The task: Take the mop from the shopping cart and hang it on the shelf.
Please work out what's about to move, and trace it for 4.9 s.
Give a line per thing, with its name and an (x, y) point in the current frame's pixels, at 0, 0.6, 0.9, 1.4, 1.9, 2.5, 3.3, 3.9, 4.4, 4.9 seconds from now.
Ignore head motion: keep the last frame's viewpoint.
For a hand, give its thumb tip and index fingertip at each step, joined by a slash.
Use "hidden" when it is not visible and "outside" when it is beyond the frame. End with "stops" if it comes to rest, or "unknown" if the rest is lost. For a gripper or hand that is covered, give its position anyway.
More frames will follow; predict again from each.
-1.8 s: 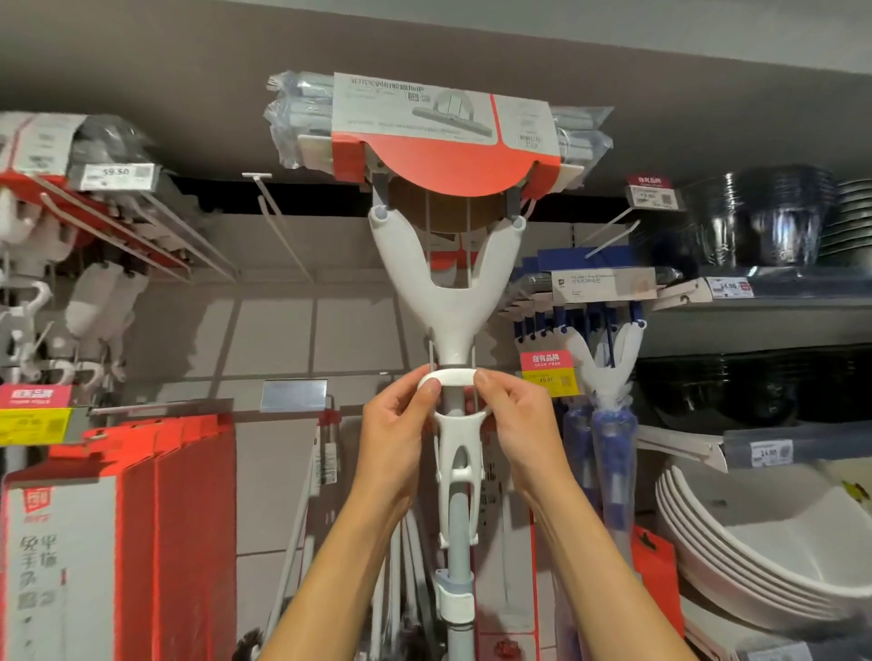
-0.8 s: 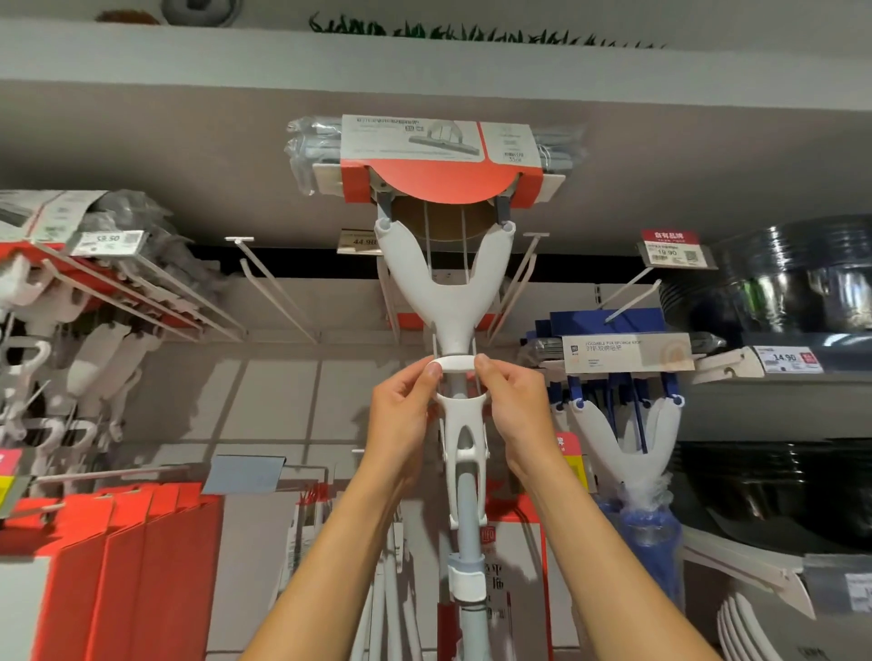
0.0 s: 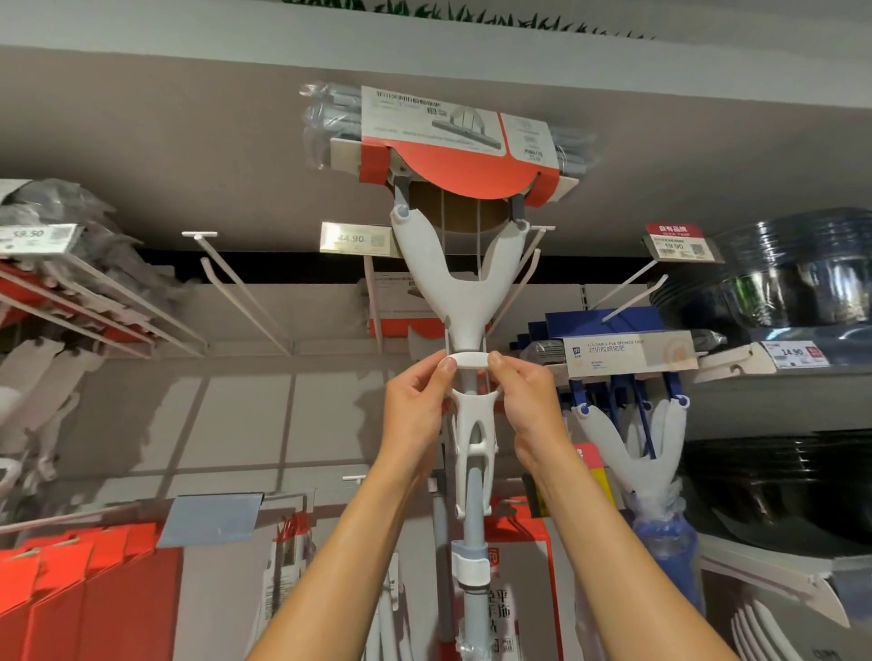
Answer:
sponge mop with white Y-shaped neck: (467, 346) (468, 349) (476, 352) (460, 380) (446, 416) (457, 427) (442, 426) (443, 438) (440, 473) (440, 473)
left hand: (452, 358)/(465, 343) (464, 359)/(477, 351) (473, 363)/(485, 356) (442, 386)/(463, 385) (426, 418)/(433, 403) (437, 437)/(437, 421) (422, 432)/(426, 422) (429, 446)/(425, 429) (427, 512)/(437, 489) outside
right hand: (491, 354)/(471, 363) (487, 360)/(466, 366) (494, 364)/(475, 369) (477, 383)/(460, 388) (462, 418)/(446, 419) (478, 435)/(475, 414) (463, 429)/(451, 418) (462, 445)/(459, 426) (472, 499)/(464, 475) outside

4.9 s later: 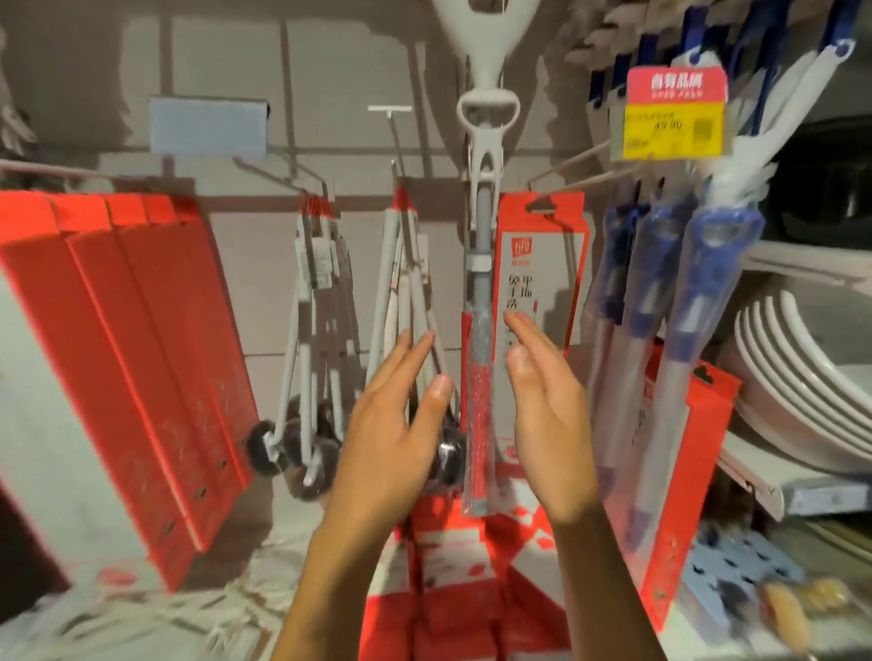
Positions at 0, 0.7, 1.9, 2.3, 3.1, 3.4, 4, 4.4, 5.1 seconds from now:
left hand: (446, 377)/(437, 324) outside unknown
right hand: (514, 350)/(500, 307) outside unknown

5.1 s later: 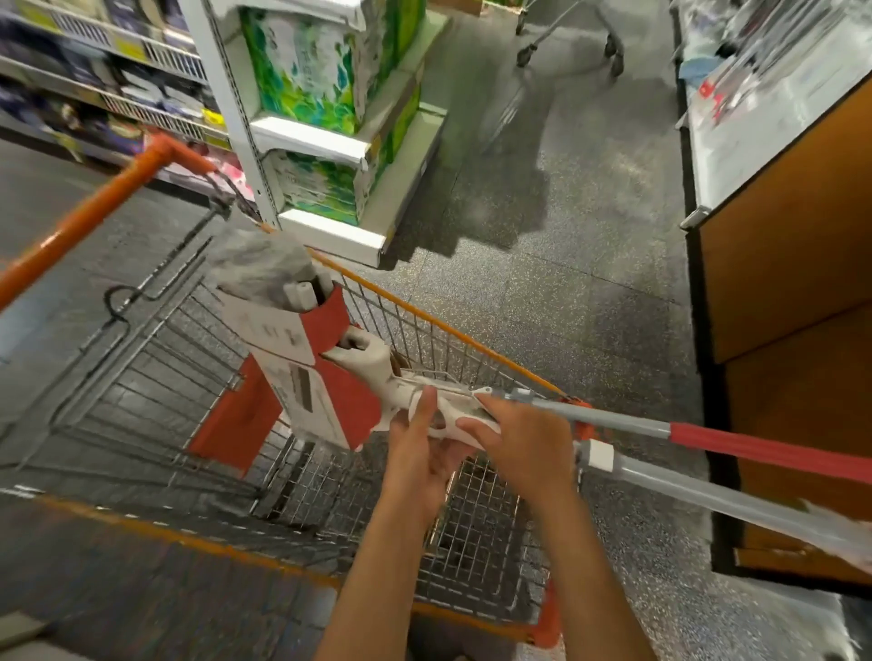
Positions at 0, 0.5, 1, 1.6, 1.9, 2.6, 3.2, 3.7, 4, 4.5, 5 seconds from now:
wide sponge mop with plastic-wrapped red grip: (477, 423) (592, 438) outside hidden hidden hidden hidden hidden hidden hidden hidden
left hand: (437, 391)/(439, 390) (591, 398)/(554, 373) outside unknown
right hand: (457, 414)/(473, 388) (615, 435)/(632, 392) unknown

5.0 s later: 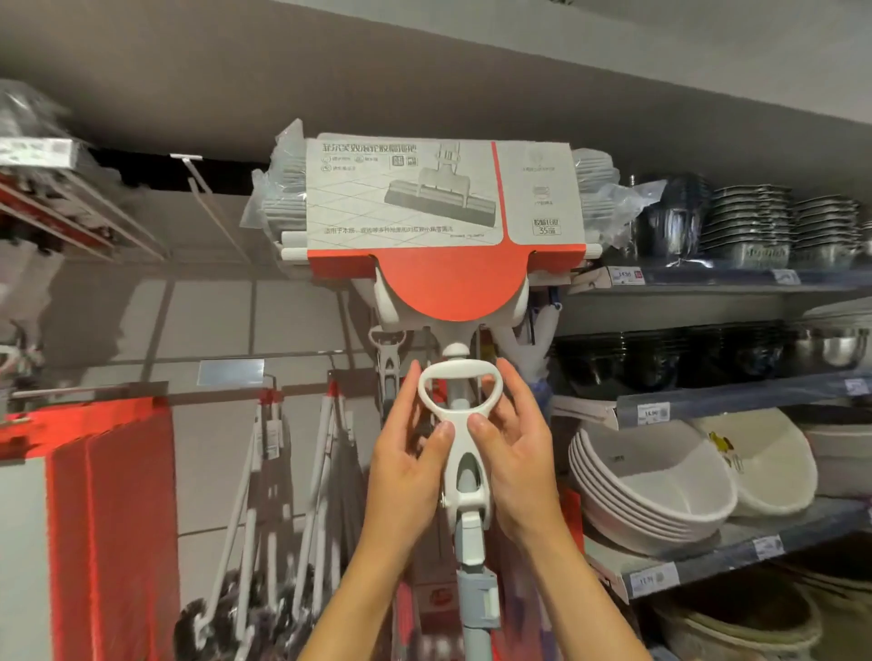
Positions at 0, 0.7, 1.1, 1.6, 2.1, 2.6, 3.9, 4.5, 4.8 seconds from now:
wide sponge mop with plastic-wrapped red grip: (463, 425) (491, 318) (467, 284) (422, 264) (399, 252) (406, 252) (392, 293) (393, 309) (394, 315)
left hand: (447, 420)/(419, 361) (489, 315)/(460, 265) (465, 284)/(444, 235) (419, 261)/(395, 216) (390, 246)/(366, 204) (403, 247)/(386, 206) (382, 300)/(380, 288) (394, 385)/(411, 396) (398, 392)/(411, 402)
right hand: (470, 417)/(495, 364) (500, 308)/(514, 266) (479, 275)/(481, 239) (428, 254)/(432, 222) (401, 237)/(398, 212) (415, 241)/(410, 220) (397, 285)/(405, 265) (399, 331)/(391, 321) (394, 342)/(398, 323)

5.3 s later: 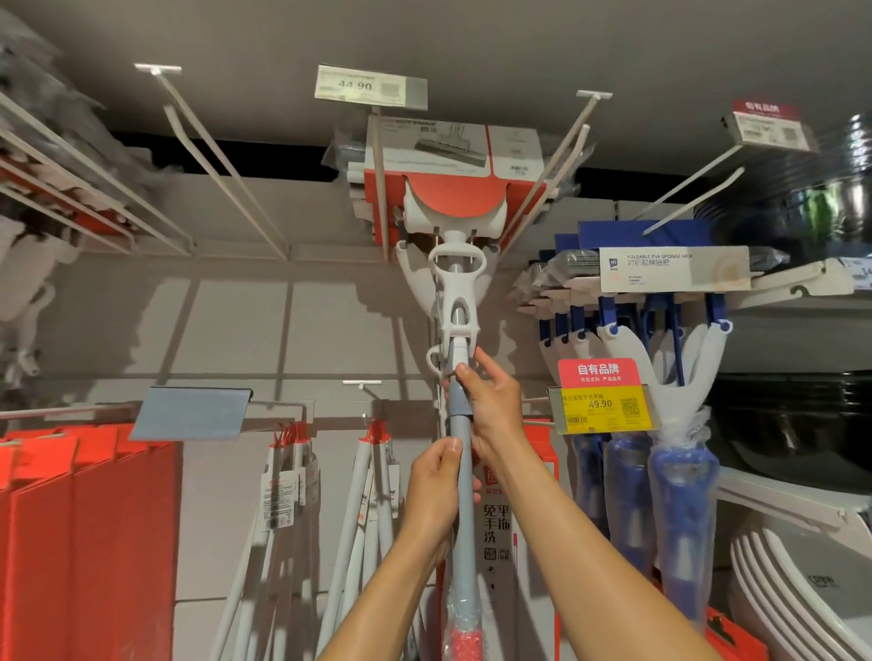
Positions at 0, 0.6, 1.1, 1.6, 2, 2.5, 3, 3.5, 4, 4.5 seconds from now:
wide sponge mop with plastic-wrapped red grip: (459, 334) (460, 349) (458, 361) (467, 407) (467, 407) (467, 407) hidden hidden hidden hidden
left hand: (454, 440)/(474, 458) (452, 473)/(472, 482) (458, 529)/(463, 514) (442, 634)/(478, 628) outside unknown
right hand: (454, 370)/(464, 348) (461, 395)/(463, 374) (459, 440)/(458, 434) (504, 595)/(501, 548) outside unknown

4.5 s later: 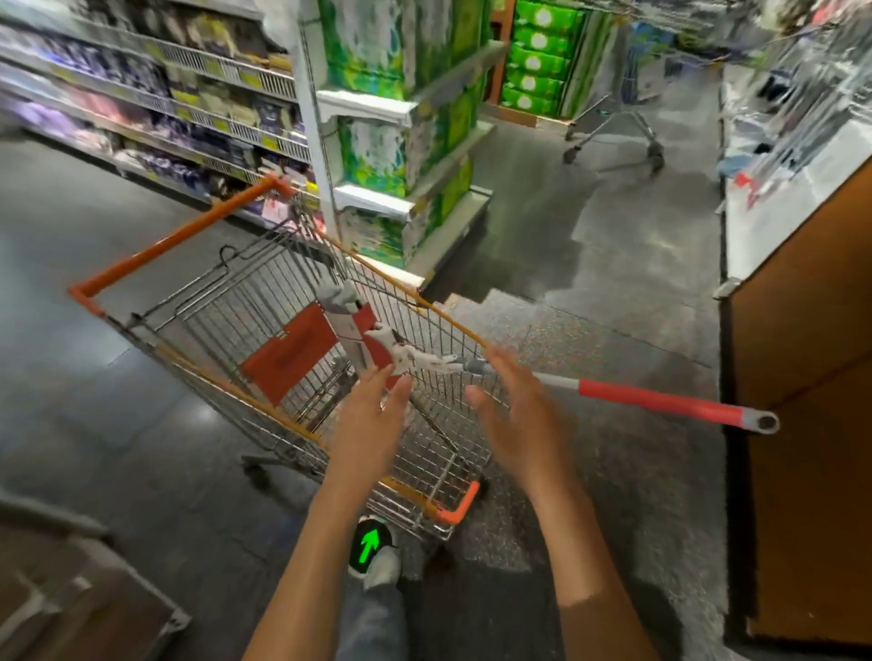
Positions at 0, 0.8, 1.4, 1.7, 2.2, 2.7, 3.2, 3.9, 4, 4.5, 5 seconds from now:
wide sponge mop with bare red grip: (450, 364) (450, 364) (430, 365) (428, 355) (437, 328) (514, 349) outside hidden hidden hidden hidden
left hand: (407, 374)/(407, 361) (401, 341)/(412, 353) (408, 348)/(413, 357) (406, 332)/(412, 344) (414, 295)/(417, 306) (490, 287)/(496, 291) (706, 585)/(736, 577) unknown
right hand: (466, 382)/(480, 345) (421, 344)/(436, 336) (420, 357)/(431, 363) (421, 344)/(433, 354) (428, 307)/(444, 310) (502, 327)/(523, 321) outside unknown

